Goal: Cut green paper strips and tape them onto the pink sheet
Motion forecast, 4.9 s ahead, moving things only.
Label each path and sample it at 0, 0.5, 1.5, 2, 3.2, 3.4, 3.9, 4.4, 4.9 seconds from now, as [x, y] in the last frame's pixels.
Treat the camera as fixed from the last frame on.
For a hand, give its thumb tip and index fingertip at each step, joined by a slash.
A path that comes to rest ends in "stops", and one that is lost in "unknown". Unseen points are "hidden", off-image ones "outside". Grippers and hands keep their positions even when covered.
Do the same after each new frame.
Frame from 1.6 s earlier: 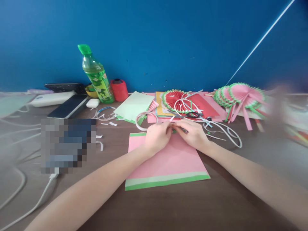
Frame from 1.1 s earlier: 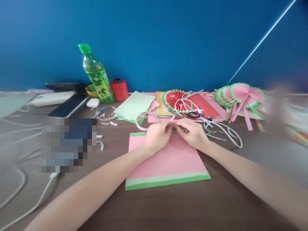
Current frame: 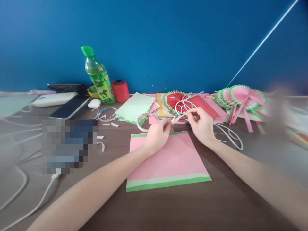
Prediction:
pale green paper strip: [173, 121] [172, 119] [174, 123] [168, 126] [178, 116] [178, 116] [179, 116] [172, 114] [161, 118]
white tape backing piece: [184, 114] [200, 104] hidden hidden hidden hidden hidden hidden hidden
left hand: [170, 125]/[173, 130] [167, 123]/[170, 127] [176, 119]/[178, 127] [155, 107]/[160, 110] [175, 121]/[183, 125] [174, 122]/[181, 128] [174, 123]/[182, 128] [173, 117]/[174, 122] [171, 110]/[174, 108]
right hand: [190, 114]/[188, 115] [204, 103]/[205, 105] [180, 118]/[181, 122] [187, 111]/[186, 116] [183, 118]/[178, 119] [182, 120]/[178, 120] [184, 120]/[179, 123] [205, 97]/[206, 101] [199, 103]/[200, 102]

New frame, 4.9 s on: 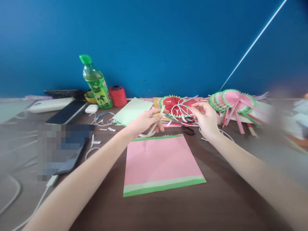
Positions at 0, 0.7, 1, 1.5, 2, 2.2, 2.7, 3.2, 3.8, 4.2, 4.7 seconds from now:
pale green paper strip: [157, 123] [173, 121] stops
left hand: [166, 115]/[169, 113] [174, 130]/[177, 119] [173, 125]/[171, 129] [170, 123]/[171, 126] stops
right hand: [192, 108]/[193, 107] [177, 120]/[179, 124] [176, 122]/[176, 124] [178, 120]/[177, 122] [176, 123]/[176, 126] [175, 123]/[176, 126] [176, 122]/[176, 126] [174, 124]/[174, 127] [175, 124]/[175, 127] [177, 121]/[178, 124] [178, 122]/[177, 126]

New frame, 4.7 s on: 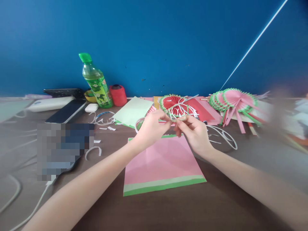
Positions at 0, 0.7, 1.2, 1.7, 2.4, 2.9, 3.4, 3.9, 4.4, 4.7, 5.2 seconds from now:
left hand: [170, 122]/[172, 126] [175, 123]/[174, 122] [171, 126]/[170, 127] [170, 126]/[170, 128] [169, 121]/[169, 121] [171, 123]/[173, 126] [172, 124]/[174, 128] [171, 123]/[175, 126] [171, 123]/[176, 127] [167, 123]/[171, 126] [129, 111]/[127, 115]

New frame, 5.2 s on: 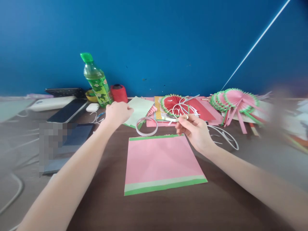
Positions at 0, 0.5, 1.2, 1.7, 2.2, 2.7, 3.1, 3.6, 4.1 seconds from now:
pale green paper strip: [176, 117] [170, 118] [172, 127] [158, 134] [158, 139] stops
left hand: [130, 111]/[128, 115] [160, 118]/[160, 125] [146, 134]/[146, 136] [134, 138]/[136, 139] [135, 141]/[134, 143] [136, 141]/[132, 144] [136, 141]/[132, 142] stops
right hand: [180, 119]/[180, 122] [174, 132]/[172, 130] [178, 121]/[176, 122] [176, 132]/[176, 130] [178, 137]/[180, 137] [178, 138]/[179, 138] stops

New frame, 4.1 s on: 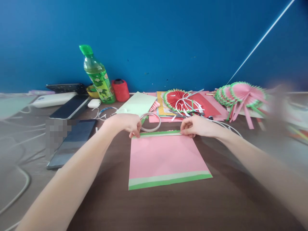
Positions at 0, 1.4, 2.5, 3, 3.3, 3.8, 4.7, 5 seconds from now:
left hand: [138, 137]/[134, 137] [135, 138]/[134, 133] [152, 154]/[153, 138] [152, 154]/[153, 137] [152, 154]/[152, 137] [151, 154]/[153, 138] [154, 156]/[153, 138] [155, 156]/[154, 138]
right hand: [180, 135]/[183, 133] [183, 135]/[184, 134] [181, 133]/[184, 133] [180, 130]/[183, 130] [181, 128]/[183, 128] [181, 132]/[182, 132] stops

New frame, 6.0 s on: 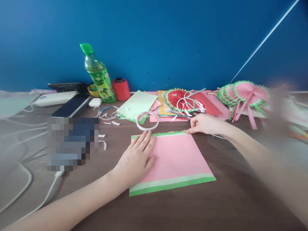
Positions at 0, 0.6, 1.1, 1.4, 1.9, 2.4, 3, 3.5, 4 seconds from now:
pink paper sheet with green borders: [168, 160] [168, 160] [168, 160] [168, 160] [168, 160] [168, 163] [171, 178] [152, 183] [152, 182]
pale green paper strip: [161, 136] [161, 136] [161, 136] [161, 136] [161, 136] [159, 137] [157, 147] [124, 190] [127, 181]
left hand: [155, 155]/[155, 139] [155, 156]/[155, 138] [152, 154]/[155, 138] [156, 152]/[157, 138] [154, 153]/[155, 137] [150, 155]/[154, 141] [153, 167]/[158, 164] [145, 147]/[148, 147] [145, 143]/[152, 132]
right hand: [186, 133]/[197, 130] [183, 117]/[188, 121] [167, 131]/[177, 133] [161, 134]/[170, 134] [175, 134]/[182, 131] [181, 132]/[188, 130] [177, 121]/[179, 127] [175, 127]/[173, 131] [165, 127]/[151, 123]

